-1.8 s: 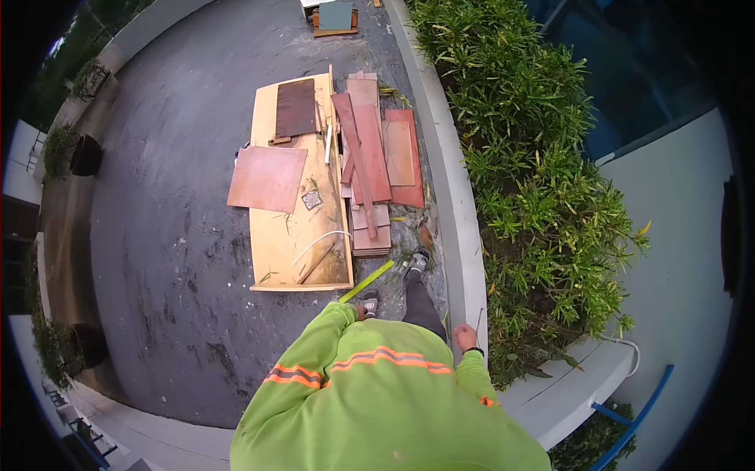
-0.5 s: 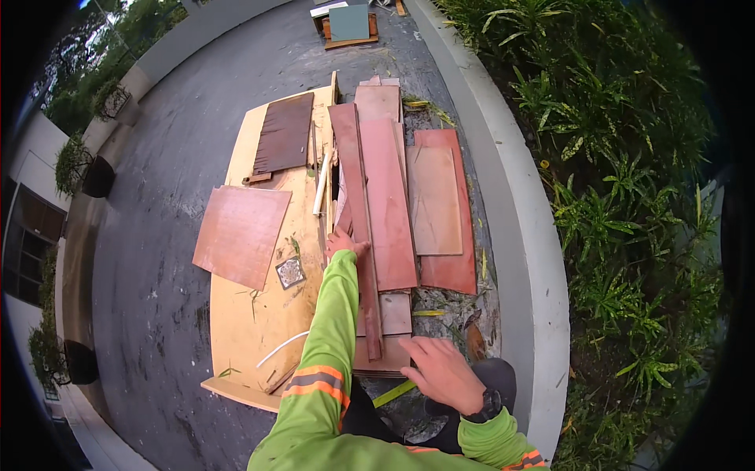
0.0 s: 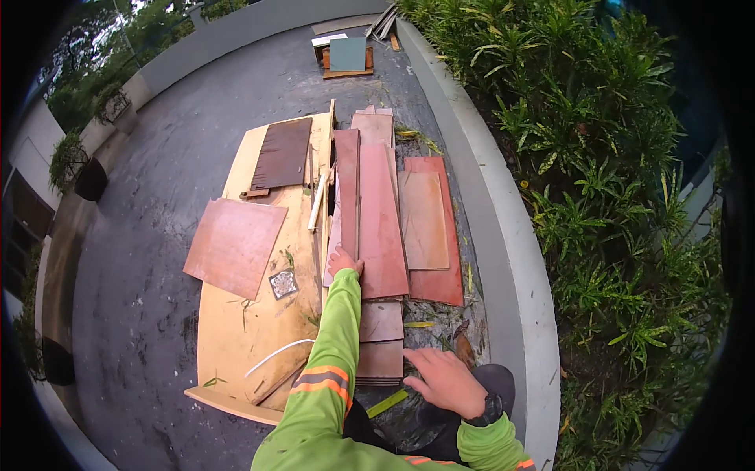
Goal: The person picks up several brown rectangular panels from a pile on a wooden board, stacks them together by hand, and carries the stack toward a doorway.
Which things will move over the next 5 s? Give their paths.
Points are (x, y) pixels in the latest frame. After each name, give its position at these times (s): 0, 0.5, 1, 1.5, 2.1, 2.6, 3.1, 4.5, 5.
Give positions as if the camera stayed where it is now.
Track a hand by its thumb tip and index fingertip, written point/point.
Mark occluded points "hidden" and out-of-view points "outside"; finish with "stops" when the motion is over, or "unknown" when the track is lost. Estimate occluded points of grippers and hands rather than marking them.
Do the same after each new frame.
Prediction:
narrow reddish-brown wooden strip: (348, 224) (308, 230) (272, 250) (268, 194) stops
stack of short red panels: (381, 221) (381, 221) (381, 221) (381, 221) (378, 224) (405, 233) (394, 263) (246, 292) (251, 289)
left hand: (362, 262)/(335, 246) (306, 264)/(292, 260) (277, 286)/(264, 280) (332, 272)/(319, 266) (365, 281)/(333, 273) (403, 275)/(389, 270) (372, 291)/(367, 285) (222, 355)/(215, 349) (255, 315)/(243, 300)
right hand: (410, 380)/(410, 353) (399, 385)/(397, 358) (390, 386)/(388, 361) (389, 384)/(387, 358) (404, 383)/(404, 355) (397, 393)/(396, 362) (395, 366)/(404, 332) (335, 417)/(321, 388) (452, 293)/(456, 286)

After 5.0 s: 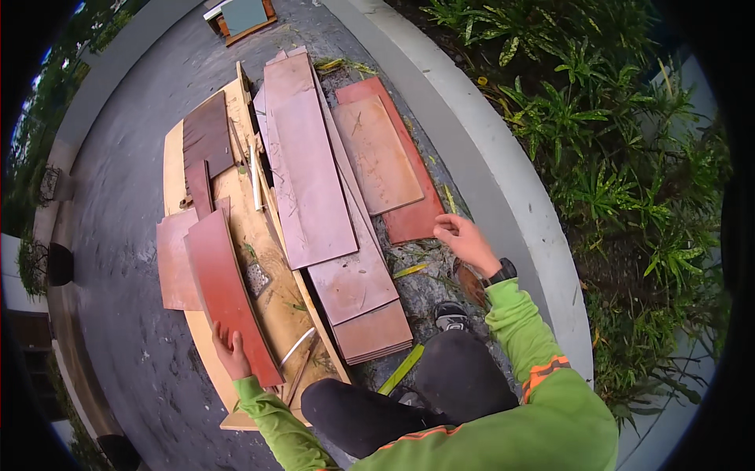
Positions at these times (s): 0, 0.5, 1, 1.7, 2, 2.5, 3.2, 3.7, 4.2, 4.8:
stack of short red panels: (224, 300) (229, 264) stops
small tan wooden panel: (379, 154) (379, 154) (377, 148) (380, 153) (397, 179) (247, 247) (173, 324) stops
red-orange wooden panel: (415, 171) (415, 171) (407, 164) (417, 201) (456, 240) (295, 308) (217, 303) stops
left hand: (235, 334)/(217, 323) (345, 317)/(323, 296) (360, 305)/(345, 283) (380, 306)/(367, 283) (420, 337)/(413, 316) (449, 381)/(440, 372) (403, 376)/(384, 352) (393, 370)/(368, 346) (300, 253)/(286, 247) (311, 250)/(291, 251)
right hand: (435, 232)/(437, 219) (400, 194)/(433, 174) (401, 189)/(422, 177) (410, 172)/(413, 160) (457, 190)/(454, 176) (267, 262)/(269, 251) (344, 223)/(353, 205) (352, 224)/(363, 202) (346, 227)/(355, 213) (361, 222)/(367, 216)

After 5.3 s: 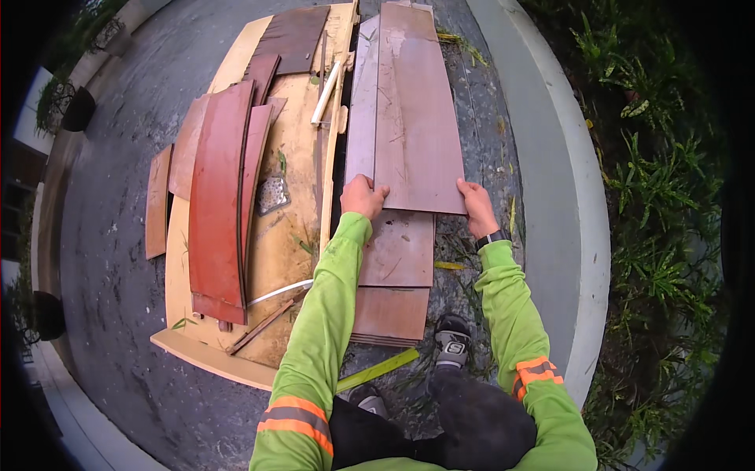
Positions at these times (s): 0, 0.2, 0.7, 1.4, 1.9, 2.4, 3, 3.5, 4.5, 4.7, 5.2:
bundle of long pinkish-brown and red panels: (416, 118) (421, 123) (401, 151) (414, 170) (388, 163) (389, 173) (392, 168) (419, 175) (478, 189) (485, 196) (440, 173)
left hand: (385, 188)/(368, 191) (399, 197)/(380, 198) (363, 240)/(346, 242) (381, 210)/(368, 213) (354, 205)/(341, 208) (355, 216)/(332, 220) (352, 204)/(332, 212) (395, 195)/(367, 207) (428, 148)/(433, 160) (433, 160)/(436, 170) (356, 138)/(383, 132)
right hand: (455, 180)/(455, 185) (464, 182)/(463, 184) (434, 227)/(440, 229) (445, 252)/(450, 247) (418, 244)/(425, 239) (416, 264)/(439, 263) (417, 260)/(432, 255) (461, 239)/(441, 248) (545, 281)/(560, 292) (551, 297)/(568, 302) (527, 318)/(552, 306)

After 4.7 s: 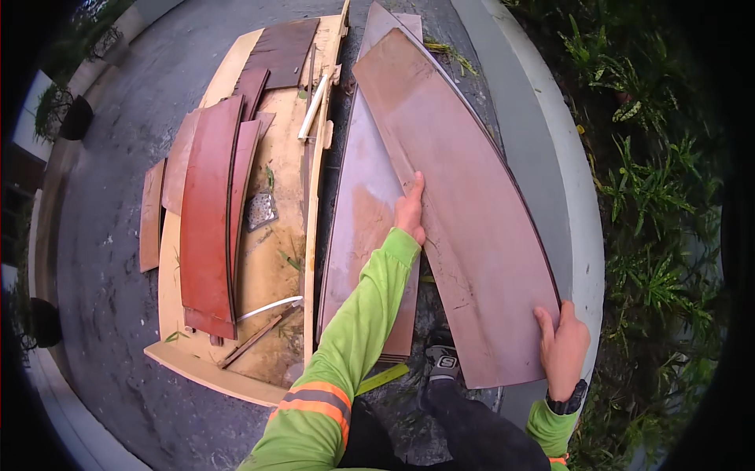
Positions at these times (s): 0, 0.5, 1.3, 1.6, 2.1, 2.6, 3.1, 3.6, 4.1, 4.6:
bundle of long pinkish-brown and red panels: (470, 210) (415, 184) (95, 337) (101, 361) (104, 357) (86, 338) (71, 330) (56, 361) (90, 371) (105, 374)
left hand: (420, 173)/(424, 183) (335, 154)/(366, 147) (53, 365)/(56, 335) (64, 401)/(67, 378) unknown
right hand: (541, 311)/(559, 316) (514, 335)/(540, 322) (222, 326)/(216, 299) (235, 337)/(225, 317) (259, 333)/(249, 309) (257, 340)/(243, 303) (271, 346)/(253, 312) (377, 303)/(388, 279) (396, 314)/(399, 306) (401, 314)/(406, 307)

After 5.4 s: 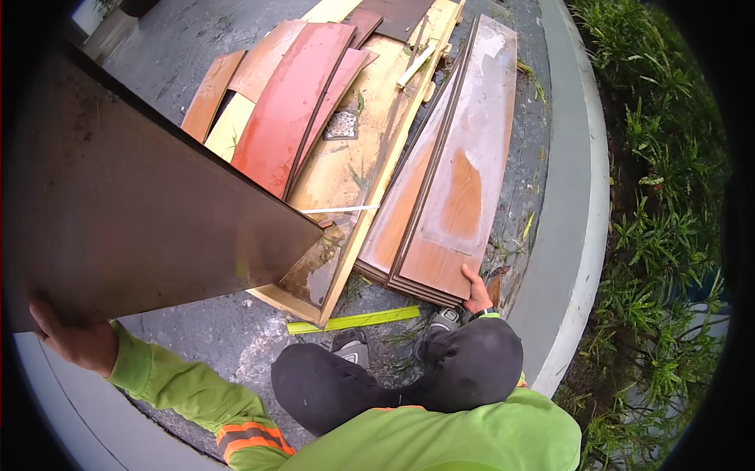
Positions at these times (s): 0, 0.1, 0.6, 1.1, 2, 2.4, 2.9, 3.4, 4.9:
bundle of long pinkish-brown and red panels: (124, 206) (113, 207) (82, 185) (76, 171) (98, 144) hidden hidden (189, 124) (173, 171)
stack of long stained brown panels: (470, 165) (470, 163) (468, 160) (469, 159) (480, 145) stops
left hand: (63, 284)/(33, 290) (48, 296)/(34, 288) (41, 293)/(31, 275) (44, 295)/(32, 273) (46, 289)/(41, 251) (46, 311)/(42, 251) unknown
right hand: (464, 265)/(454, 262) (463, 266)/(453, 263) (462, 264)/(451, 261) (462, 265)/(449, 261) (464, 205)/(501, 171) (97, 291)/(148, 7) unknown

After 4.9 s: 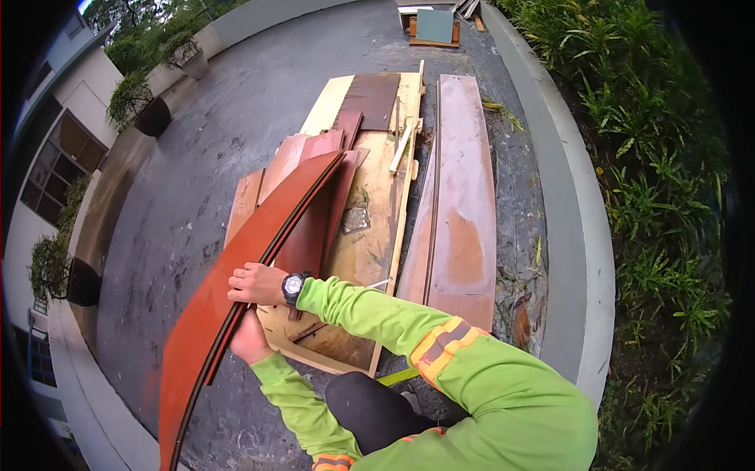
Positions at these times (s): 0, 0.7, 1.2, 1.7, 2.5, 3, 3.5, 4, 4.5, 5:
bundle of long pinkish-brown and red panels: (230, 277) (283, 302) (291, 304) stops
stack of long stained brown panels: (464, 206) (464, 206) (464, 206) (458, 234) (449, 231) (448, 233) (451, 234) (456, 235) (468, 233) (461, 233)
left hand: (217, 320)/(217, 301) (328, 366)/(338, 357) (403, 328)/(405, 315) (427, 308)/(401, 300) (424, 308)/(399, 299) (425, 306)/(402, 299) (427, 307)/(408, 301) (427, 288)/(400, 285) (448, 300)/(423, 292) (440, 301)/(415, 292)
right hand: (238, 302)/(237, 299) (299, 348)/(302, 345) (466, 255)/(473, 242) (484, 306)/(479, 310) (472, 315)/(463, 319) (473, 314)/(465, 318) (474, 315)/(468, 317) (477, 314)/(473, 317) (494, 314)/(491, 314) (488, 312)/(481, 314)

